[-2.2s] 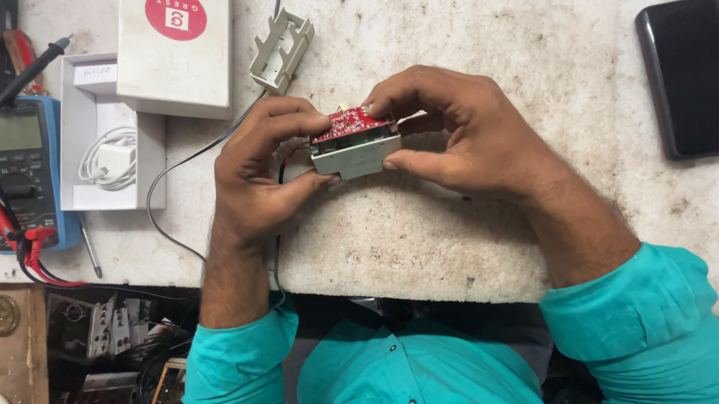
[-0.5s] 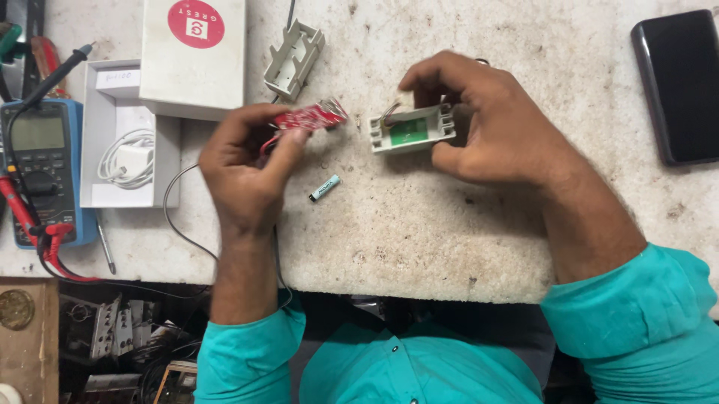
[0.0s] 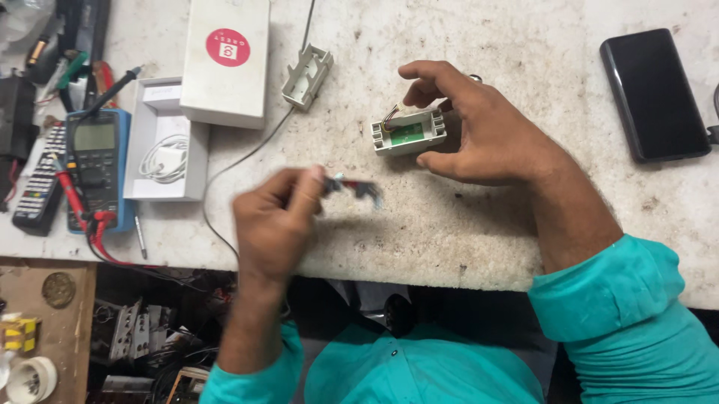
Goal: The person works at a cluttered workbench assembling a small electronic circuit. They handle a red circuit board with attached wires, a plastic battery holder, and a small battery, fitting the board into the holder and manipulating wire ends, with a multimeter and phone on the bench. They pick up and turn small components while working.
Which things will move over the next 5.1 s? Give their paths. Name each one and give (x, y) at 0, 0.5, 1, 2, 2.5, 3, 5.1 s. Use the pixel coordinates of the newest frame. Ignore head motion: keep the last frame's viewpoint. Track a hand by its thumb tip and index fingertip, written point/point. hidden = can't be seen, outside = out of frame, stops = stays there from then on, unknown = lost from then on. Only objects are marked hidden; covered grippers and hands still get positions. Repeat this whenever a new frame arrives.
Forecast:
red circuit board with wires: (353, 189) (369, 197) (379, 199) (406, 192) (405, 202) stops
small light blue battery: (330, 181) (329, 178) (321, 175) (377, 236) (332, 204) (357, 223) hidden
left hand: (317, 170)/(324, 179) (317, 177)/(311, 169) (321, 189)/(313, 182) (365, 242)/(359, 236) (340, 229)/(353, 211) (364, 241)/(358, 221) outside
right hand: (421, 161)/(400, 72) (424, 147)/(432, 131) (402, 213)/(407, 183) (427, 214)/(430, 172) (430, 222)/(428, 182) (430, 229)/(429, 175) unknown

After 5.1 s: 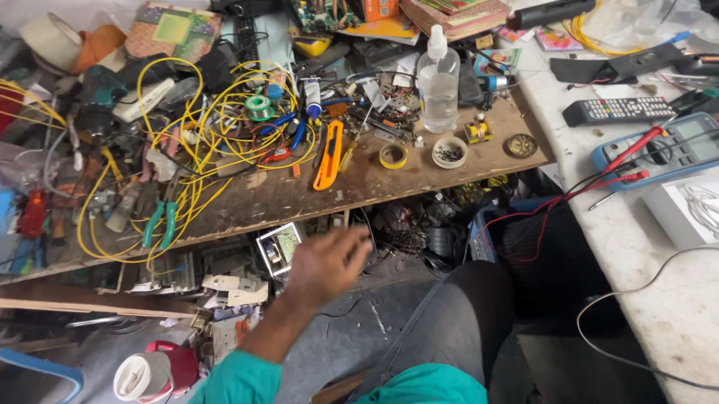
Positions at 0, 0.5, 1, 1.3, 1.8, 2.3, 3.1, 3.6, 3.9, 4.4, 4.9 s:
orange utility knife: (329, 155) (328, 151) (427, 231) outside outside outside outside outside outside outside outside
left hand: (366, 245)/(365, 235) (336, 166)/(321, 156) (415, 239)/(433, 221) outside outside outside outside outside outside outside outside

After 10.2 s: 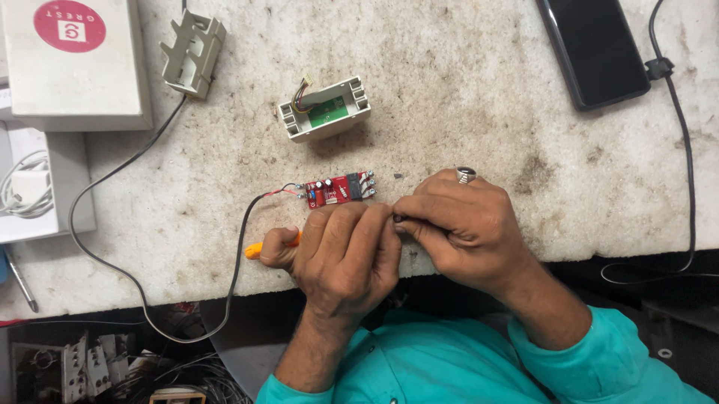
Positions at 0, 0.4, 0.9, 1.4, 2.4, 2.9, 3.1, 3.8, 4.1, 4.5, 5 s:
small light blue battery: (398, 219) (397, 218) (396, 217) (402, 217) (411, 209) (412, 241) (408, 239) (411, 239) (413, 237) (416, 231) (414, 229)
orange utility knife: (293, 240) (292, 240) (291, 241) (249, 258) (393, 237) (381, 273) (386, 258) (392, 255) (392, 252) hidden hidden
left hand: (386, 217)/(383, 211) (385, 216)/(382, 212) (381, 220)/(378, 215) (370, 228)/(357, 214) (404, 241)/(400, 224) (397, 274)/(389, 259) (392, 268)/(389, 263) (406, 258)/(395, 254) (408, 253)/(394, 258) (407, 243)/(400, 251) (405, 237)/(396, 247)
right hand: (404, 222)/(398, 210) (403, 222)/(397, 210) (409, 223)/(398, 206) (404, 226)/(405, 203) (418, 219)/(409, 200) (419, 247)/(407, 236) (412, 245)/(400, 234) (418, 246)/(406, 236) (420, 244)/(409, 235) (422, 238)/(412, 226) (418, 233)/(409, 225)

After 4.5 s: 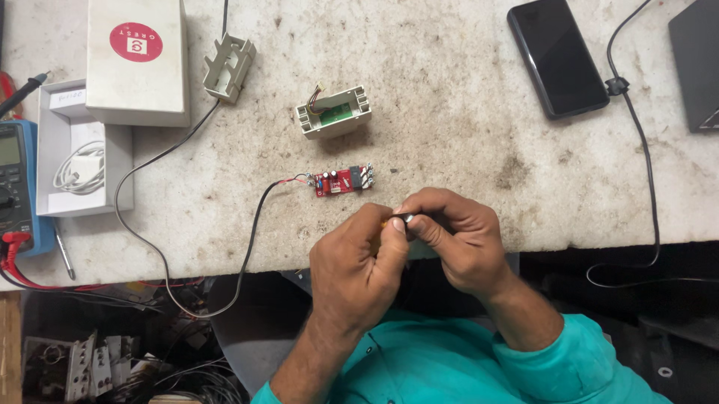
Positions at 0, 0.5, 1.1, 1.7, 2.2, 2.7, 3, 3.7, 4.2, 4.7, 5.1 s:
small light blue battery: (409, 219) (407, 217) (410, 214) (411, 211) (412, 207) stops
left hand: (398, 221)/(393, 230) (397, 218)/(390, 229) (401, 215)/(391, 230) (402, 214)/(395, 224) (406, 213)/(390, 230) stops
right hand: (414, 224)/(405, 214) (410, 220)/(402, 214) (413, 218)/(404, 209) (416, 216)/(407, 207) (416, 213)/(408, 203) (414, 214)/(407, 205) (417, 214)/(410, 206) stops

